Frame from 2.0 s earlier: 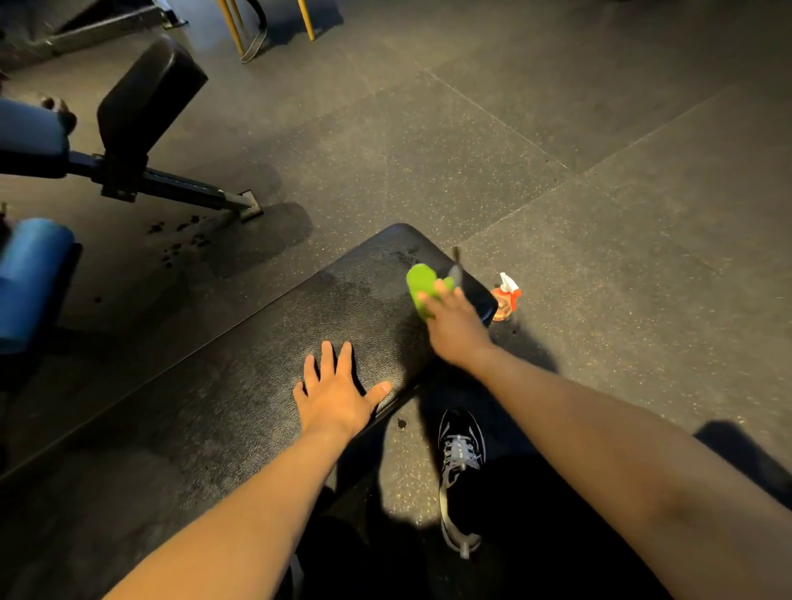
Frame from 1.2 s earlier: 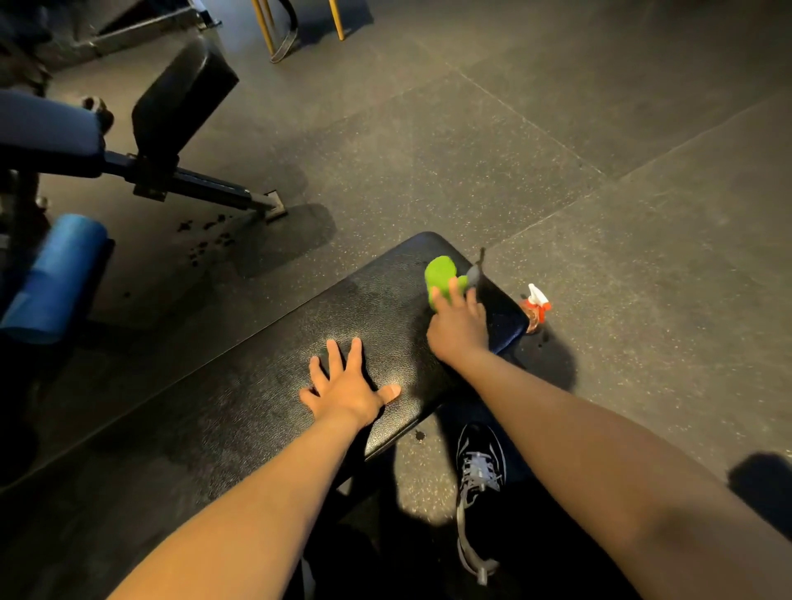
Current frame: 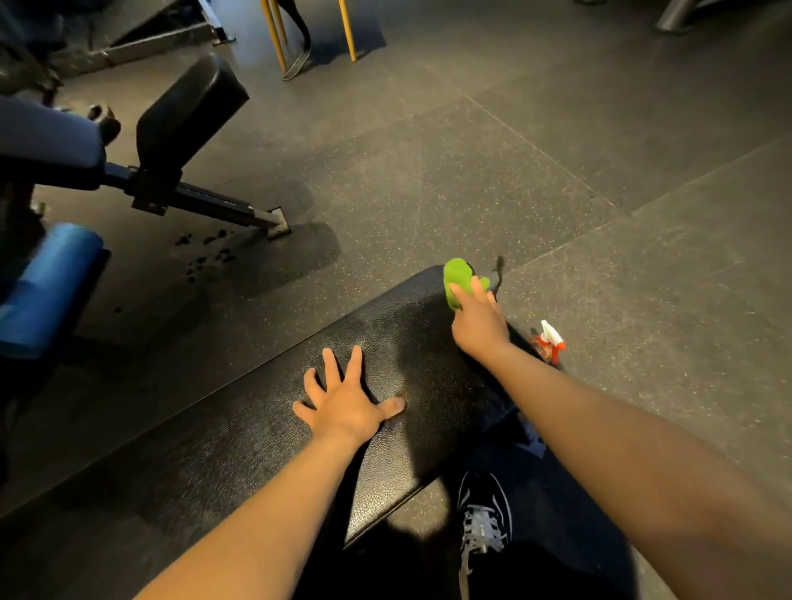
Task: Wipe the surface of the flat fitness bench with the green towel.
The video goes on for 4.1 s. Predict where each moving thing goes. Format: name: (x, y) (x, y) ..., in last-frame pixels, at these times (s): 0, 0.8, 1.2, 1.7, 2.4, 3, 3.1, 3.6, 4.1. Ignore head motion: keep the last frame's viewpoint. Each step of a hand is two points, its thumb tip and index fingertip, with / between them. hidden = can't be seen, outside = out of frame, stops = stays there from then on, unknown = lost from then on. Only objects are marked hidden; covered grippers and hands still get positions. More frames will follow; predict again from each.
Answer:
green towel: (463, 281) (384, 282) (441, 262) (405, 287) (516, 324) (492, 299) (491, 297) (441, 261) (346, 296)
left hand: (407, 399)/(358, 344) (392, 387)/(346, 337) (398, 374)/(350, 332) (419, 364)/(391, 326) (497, 355)/(484, 320) (503, 354)/(486, 325) (505, 353)/(485, 327) (455, 291)/(418, 266) (360, 330)/(336, 310)
right hand: (463, 314)/(453, 285) (391, 315)/(376, 292) (446, 295)/(433, 275) (421, 318)/(398, 292) (520, 328)/(511, 330) (501, 313)/(488, 302) (497, 310)/(486, 301) (455, 265)/(438, 265) (353, 310)/(337, 304)

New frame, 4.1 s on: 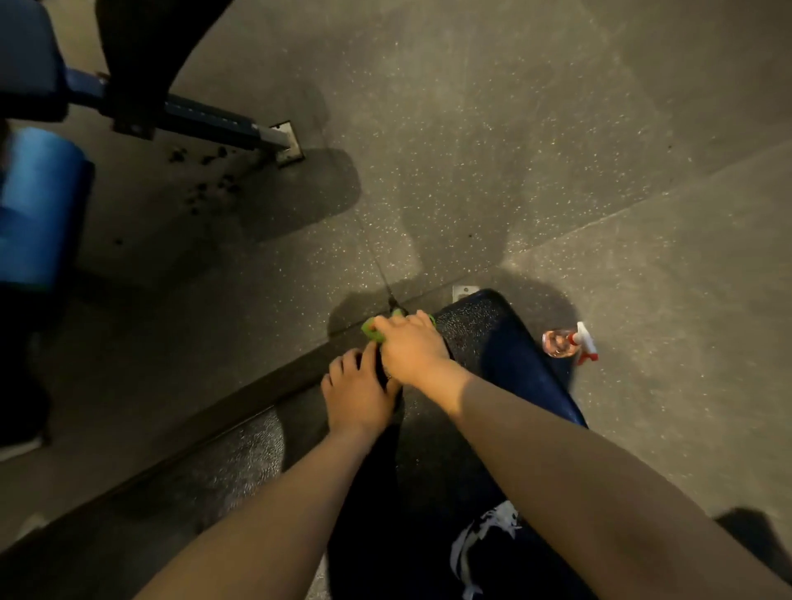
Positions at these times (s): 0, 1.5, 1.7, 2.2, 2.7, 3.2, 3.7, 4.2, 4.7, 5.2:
green towel: (384, 325) (208, 424) (147, 458) (110, 477) outside outside outside outside outside outside
left hand: (398, 373)/(371, 338) (158, 517)/(129, 484) (127, 548)/(97, 506) (47, 589)/outside outside outside outside outside outside outside
right hand: (391, 346)/(372, 331) (212, 437)/(222, 424) (151, 466)/(165, 451) (109, 478)/(125, 458) outside outside outside outside outside outside

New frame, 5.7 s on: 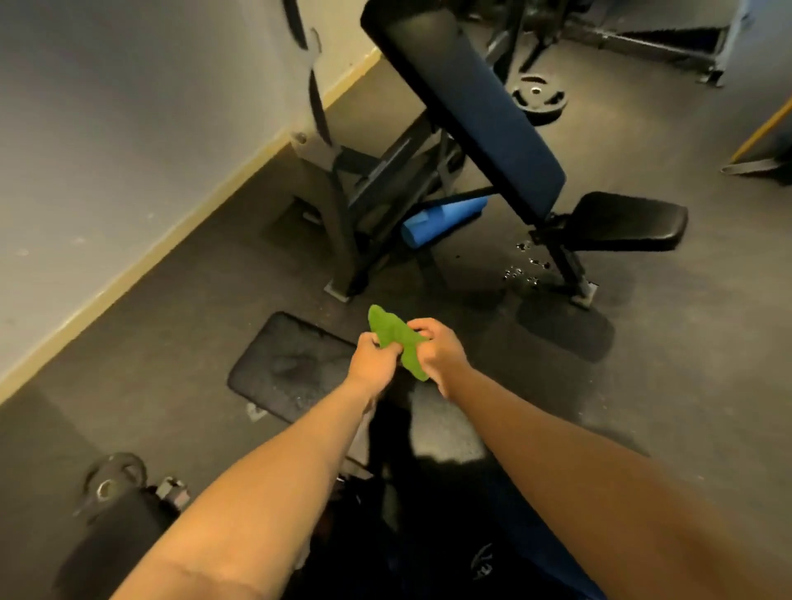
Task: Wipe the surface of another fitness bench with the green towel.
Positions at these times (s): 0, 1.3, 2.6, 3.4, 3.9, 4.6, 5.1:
green towel: (398, 338) outside outside hidden hidden hidden hidden
left hand: (400, 346)/(389, 348) outside outside unknown
right hand: (410, 347)/(405, 333) outside unknown

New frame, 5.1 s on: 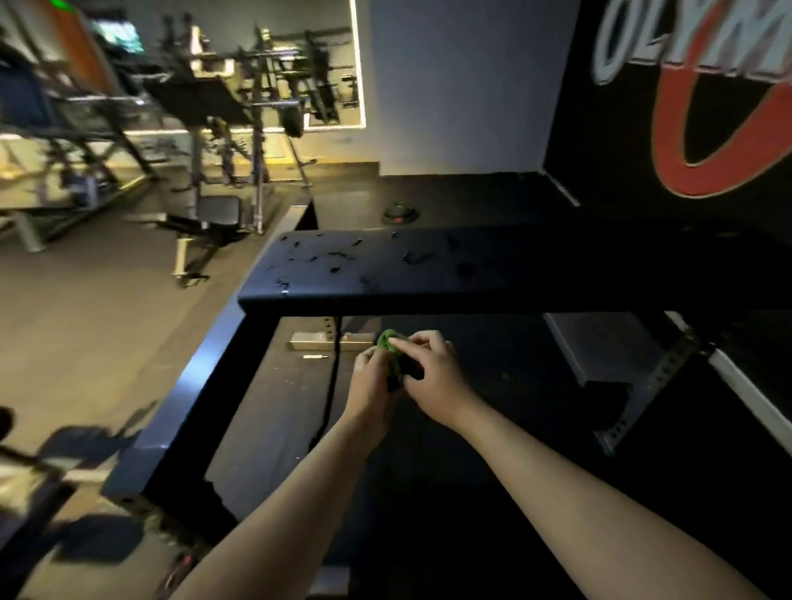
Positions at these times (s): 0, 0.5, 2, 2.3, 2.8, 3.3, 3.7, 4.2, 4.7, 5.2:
green towel: (391, 346) (300, 255) (274, 233) (269, 237) (267, 239) (272, 234) (260, 244) (268, 236) stops
left hand: (394, 351)/(396, 351) (311, 256)/(303, 257) (271, 236)/(274, 236) (265, 240)/(266, 241) (265, 239)/(265, 246) (269, 236)/(272, 239) (260, 244)/(263, 245) (269, 234)/(271, 240) (266, 236)/(269, 236) (266, 240)/(267, 246)
right hand: (405, 374)/(393, 338) (314, 265)/(305, 248) (290, 234)/(291, 232) (290, 236)/(292, 235) stops

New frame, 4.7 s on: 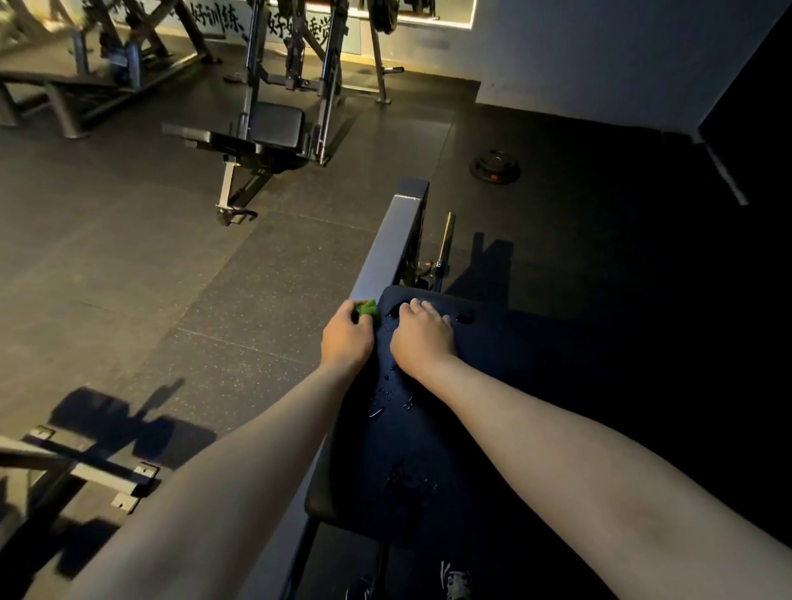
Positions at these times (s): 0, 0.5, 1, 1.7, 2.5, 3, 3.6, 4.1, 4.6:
green towel: (366, 308) (366, 312) (365, 302) (340, 375) (384, 298) (346, 385) (319, 535) (321, 470) (333, 522)
left hand: (366, 312)/(369, 306) (362, 313)/(363, 323) (374, 302)/(374, 300) (337, 374)/(337, 392) (381, 301)/(388, 290) (339, 387)/(354, 383) (317, 541)/(338, 535) (327, 491)/(330, 456) (357, 554)/(372, 522)
right hand: (402, 327)/(407, 309) (402, 325)/(406, 308) (403, 330)/(405, 311) (403, 352)/(396, 332) (409, 338)/(412, 308) (388, 369)/(379, 356) (388, 493)/(373, 453) (393, 506)/(379, 473) (391, 509)/(376, 470)

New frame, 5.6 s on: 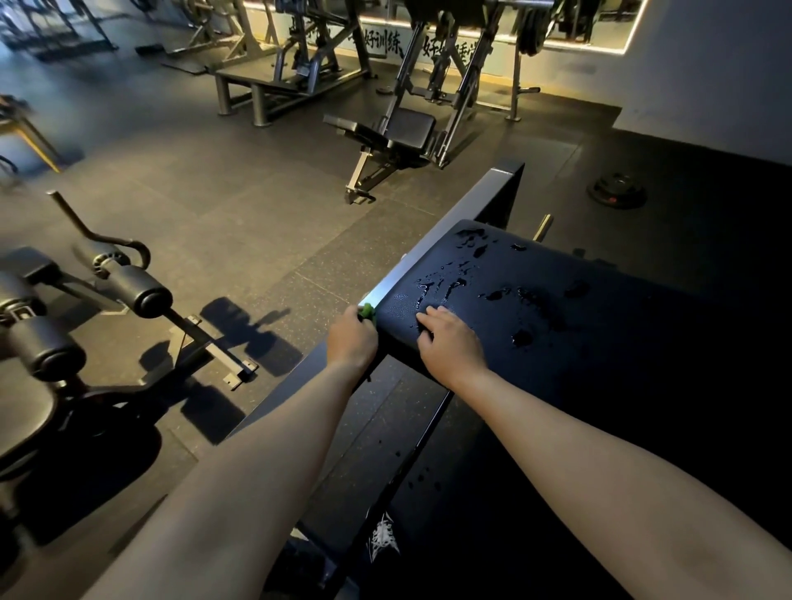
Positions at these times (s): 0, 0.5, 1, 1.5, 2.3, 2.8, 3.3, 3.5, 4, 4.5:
green towel: (365, 312) (376, 319) (405, 273) (388, 302) (382, 327) (419, 275) (400, 273) (443, 240) (436, 239) (470, 213)
left hand: (362, 321)/(367, 318) (364, 304)/(378, 301) (396, 323)/(366, 308) (401, 335)/(381, 317) (391, 350)/(359, 317) (403, 330)/(377, 316) (413, 290)/(402, 290) (431, 275)/(419, 272) (438, 257)/(434, 253) (450, 246)/(438, 236)
right hand: (427, 328)/(420, 312) (369, 334)/(366, 289) (402, 274)/(406, 265) (407, 303)/(383, 304) (377, 327)/(371, 327) (429, 278)/(414, 275) (415, 284)/(398, 284) (453, 249)/(437, 246) (446, 246)/(430, 245) (481, 224)/(465, 219)

